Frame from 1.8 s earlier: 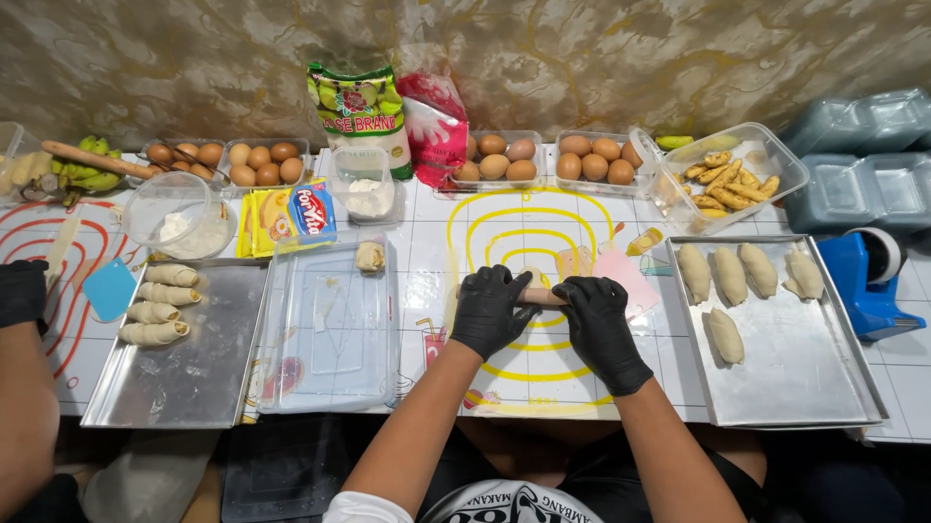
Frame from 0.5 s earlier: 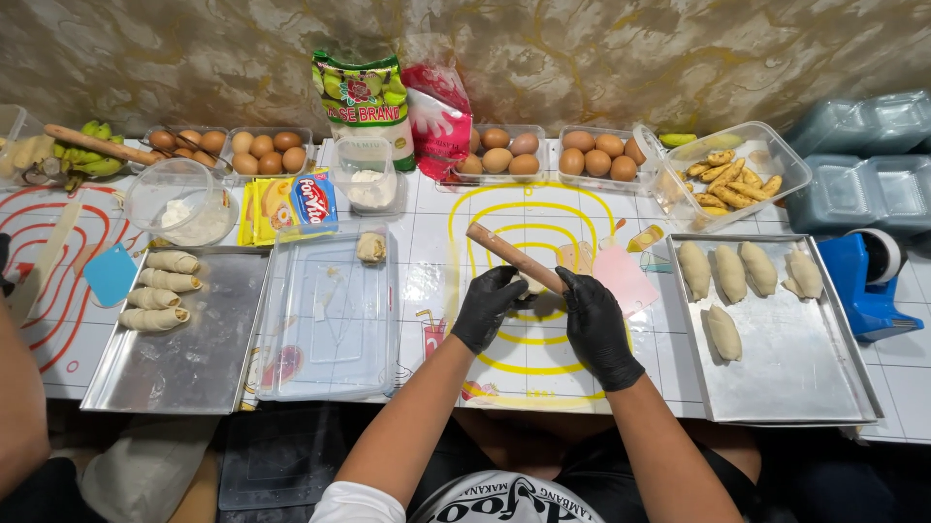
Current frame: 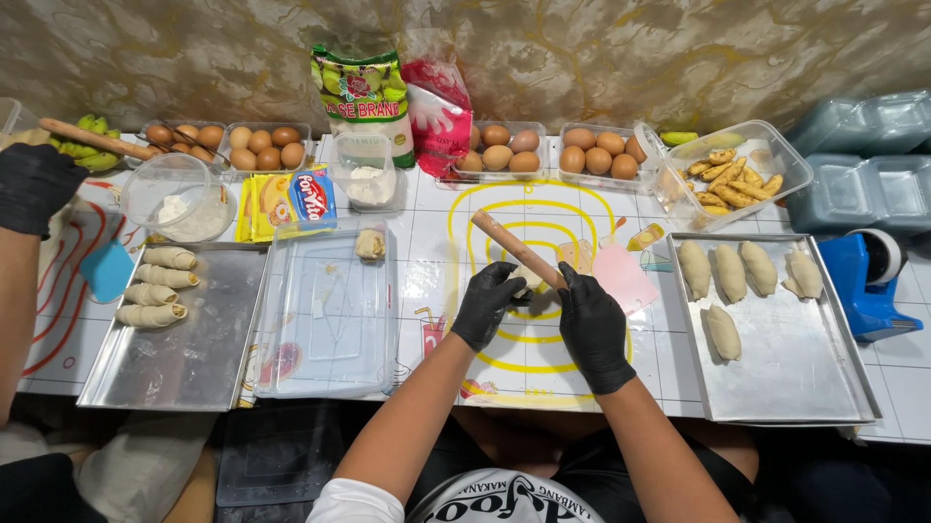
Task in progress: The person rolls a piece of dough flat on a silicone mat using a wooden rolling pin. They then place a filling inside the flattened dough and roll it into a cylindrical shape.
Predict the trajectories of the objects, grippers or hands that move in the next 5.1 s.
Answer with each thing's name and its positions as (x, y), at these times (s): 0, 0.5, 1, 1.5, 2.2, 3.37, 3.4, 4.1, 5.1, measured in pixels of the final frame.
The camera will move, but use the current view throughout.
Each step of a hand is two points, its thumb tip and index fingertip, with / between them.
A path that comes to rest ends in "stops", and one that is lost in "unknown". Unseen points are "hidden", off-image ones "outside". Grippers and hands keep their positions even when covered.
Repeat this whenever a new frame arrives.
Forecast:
wooden rolling pin: (527, 257) (558, 242) (520, 261) (512, 259) (536, 294) (540, 304) (543, 300) (534, 305) (526, 281)
piece of dough: (529, 279) (505, 295) hidden hidden hidden hidden hidden hidden hidden
pink dough scraper: (624, 278) (624, 278) (624, 278) (612, 279) (561, 278) (570, 268) (584, 256) (572, 275) (600, 274)
left hand: (523, 278)/(522, 271) (513, 274)/(516, 264) (539, 273)/(545, 277) (533, 288)/(527, 291) (544, 328)/(531, 329) (543, 339)/(540, 332) (544, 340)/(542, 330) (533, 345)/(535, 336) (541, 317)/(534, 319)
right hand: (565, 290)/(564, 264) (595, 277)/(582, 258) (548, 299)/(535, 296) (596, 311)/(643, 268) (568, 284)/(582, 248) (573, 270)/(583, 250) (586, 259)/(598, 240) (575, 276)/(582, 255) (562, 279)/(570, 255)

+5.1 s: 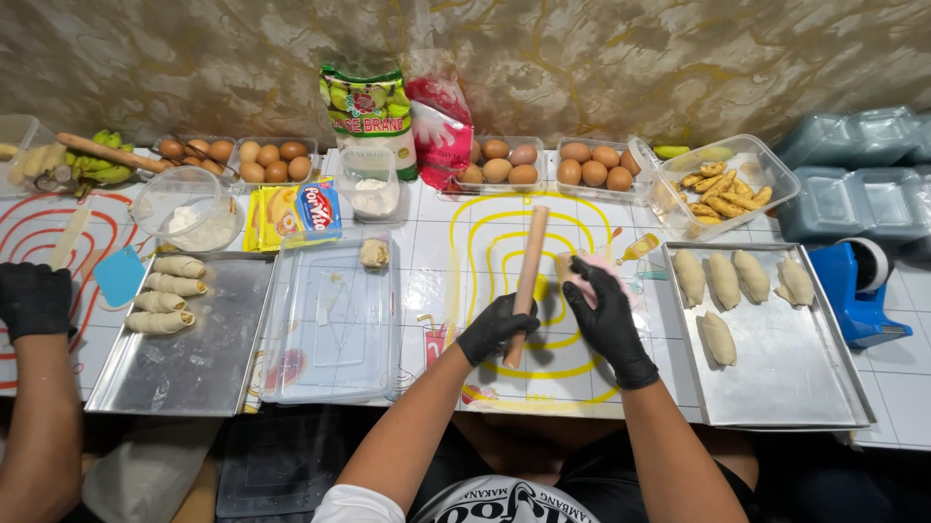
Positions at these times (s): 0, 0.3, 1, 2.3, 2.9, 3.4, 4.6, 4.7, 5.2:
wooden rolling pin: (527, 286) (583, 272) (569, 288) (565, 290) (577, 284) (545, 270) (523, 284) stops
left hand: (542, 321)/(535, 323) (526, 287)/(530, 284) (518, 239)/(521, 230) (428, 170)/(398, 181) (423, 115)/(415, 155) (488, 224)/(524, 228) (438, 245)/(505, 225) (459, 237)/(531, 230) (502, 227)/(514, 255)
right hand: (562, 283)/(569, 260) (581, 253)/(566, 251) (558, 277)/(556, 275) (554, 279)/(552, 281) (572, 272)/(565, 277) (538, 277)/(550, 256) (551, 317)/(552, 336) (555, 302)/(565, 327) (540, 322)/(559, 311)

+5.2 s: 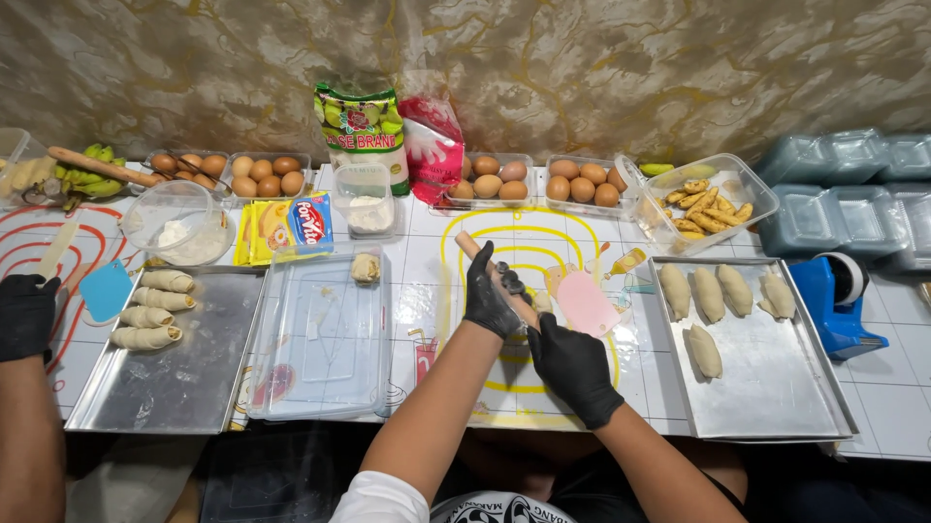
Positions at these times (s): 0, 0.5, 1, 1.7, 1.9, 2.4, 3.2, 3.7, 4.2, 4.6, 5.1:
wooden rolling pin: (509, 295) (510, 295) (521, 306) (531, 295) (491, 268) (484, 265) (471, 277) (473, 277) (476, 281) (516, 291) (520, 291)
piece of dough: (541, 302) (541, 302) (541, 302) (541, 302) (541, 302) (542, 300) (524, 299) (519, 295) (519, 299) stops
left hand: (491, 240)/(503, 268) (494, 232)/(488, 262) (493, 222)/(487, 260) (547, 270)/(547, 289) (512, 263)/(515, 266) (497, 275)/(483, 258) (481, 275)/(481, 270) (483, 275)/(482, 268) (488, 278)/(485, 266) (516, 300)/(529, 277) (503, 284)/(487, 260)
right hand: (529, 334)/(547, 324) (531, 339)/(549, 327) (552, 342)/(543, 365) (567, 324)/(540, 346) (551, 319)/(550, 304) (548, 312)/(547, 297) (518, 317)/(531, 283) (520, 307)/(515, 276) (517, 335)/(520, 291) (559, 290)/(550, 260) (548, 293)/(551, 288)

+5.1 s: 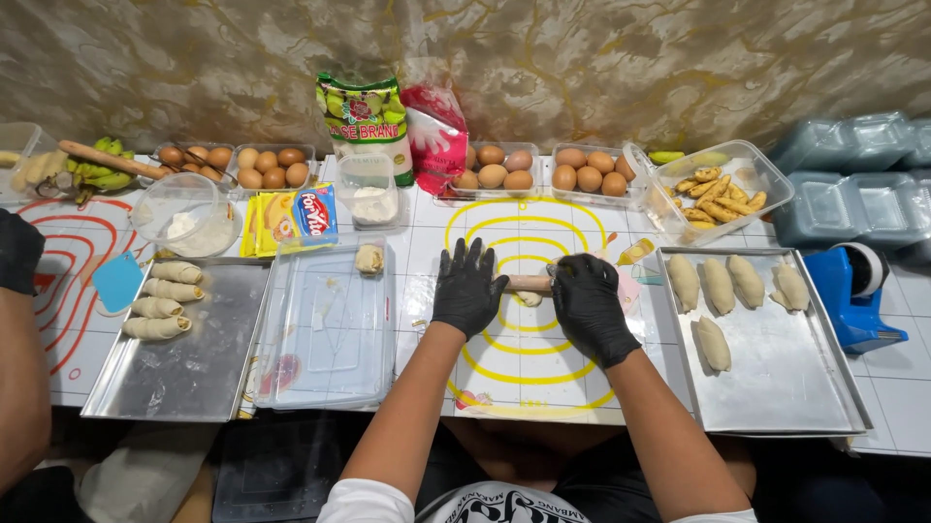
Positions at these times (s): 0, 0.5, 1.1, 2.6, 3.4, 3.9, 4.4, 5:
wooden rolling pin: (524, 283) (518, 293) (522, 295) (521, 318) (521, 306) (518, 338) (528, 313) (523, 285)
left hand: (506, 276)/(491, 252) (504, 307)/(489, 264) (506, 309)/(490, 262) (500, 361)/(491, 298) (507, 324)/(491, 271) (483, 358)/(492, 326) (493, 321)/(499, 304) (519, 291)/(493, 246)
right hand: (552, 286)/(556, 280) (542, 320)/(545, 271) (544, 320)/(547, 272) (543, 363)/(549, 305) (541, 326)/(549, 288) (554, 367)/(549, 335) (563, 323)/(562, 304) (539, 284)/(553, 253)

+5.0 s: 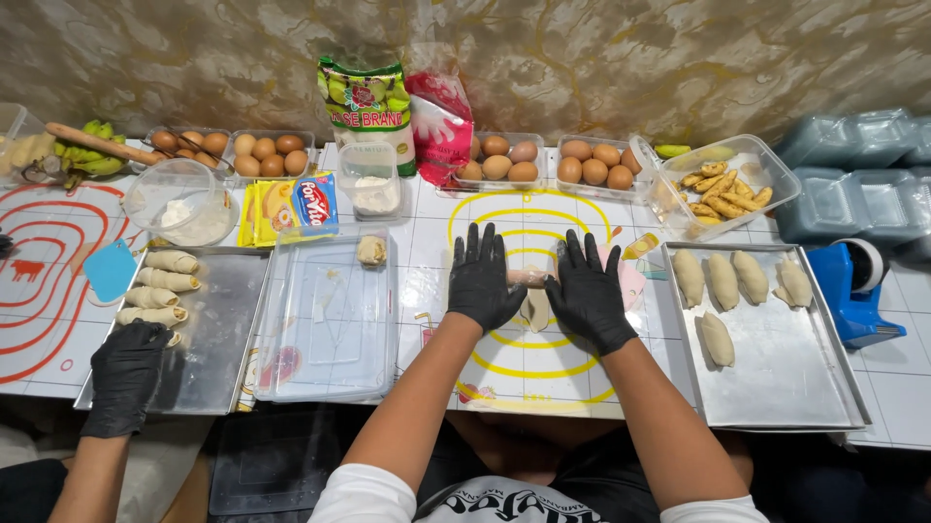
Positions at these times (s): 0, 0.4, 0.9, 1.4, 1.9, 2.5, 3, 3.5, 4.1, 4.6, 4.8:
wooden rolling pin: (529, 279) (532, 286) (531, 280) (533, 270) (534, 265) (534, 260) (533, 255) (534, 250) stops
left hand: (526, 285)/(499, 239) (521, 307)/(500, 250) (525, 297)/(499, 247) (526, 268)/(493, 226) (526, 260)/(492, 220) (526, 256)/(495, 215) (524, 242)/(494, 200) (524, 230)/(495, 191) (523, 227)/(494, 186) (514, 261)/(522, 243) (520, 256)/(523, 239)
right hand: (546, 279)/(560, 247) (549, 304)/(564, 256) (549, 291)/(562, 250) (543, 264)/(563, 231) (542, 253)/(562, 220) (542, 253)/(561, 221) (540, 238)/(559, 206) (538, 230)/(557, 198) (539, 226)/(554, 195) (547, 262)/(547, 246) (547, 258)/(551, 238)

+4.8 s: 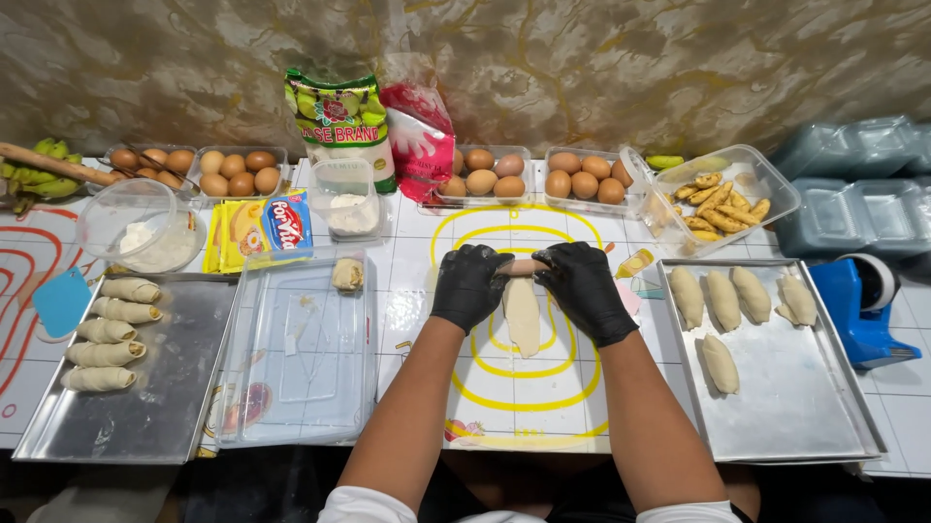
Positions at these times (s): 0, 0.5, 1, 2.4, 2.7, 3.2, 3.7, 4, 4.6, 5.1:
wooden rolling pin: (521, 267) (519, 252) (515, 264) (517, 255) (522, 269) (521, 292) (520, 300) (520, 308) (520, 327) (521, 345)
left hand: (507, 279)/(510, 261) (497, 258)/(499, 243) (489, 273)/(499, 245) (495, 262)/(490, 243) (496, 276)/(496, 262) (493, 230)/(490, 212) (497, 261)/(480, 220) (497, 272)/(478, 231) (495, 301)/(477, 260) (504, 330)/(482, 292)
right hand: (536, 281)/(539, 260) (536, 263)/(541, 253) (537, 271)/(531, 254) (540, 264)/(542, 245) (548, 277)/(552, 264) (540, 240)/(543, 219) (538, 269)/(542, 233) (539, 280)/(545, 243) (537, 312)/(550, 282) (535, 353)/(551, 313)

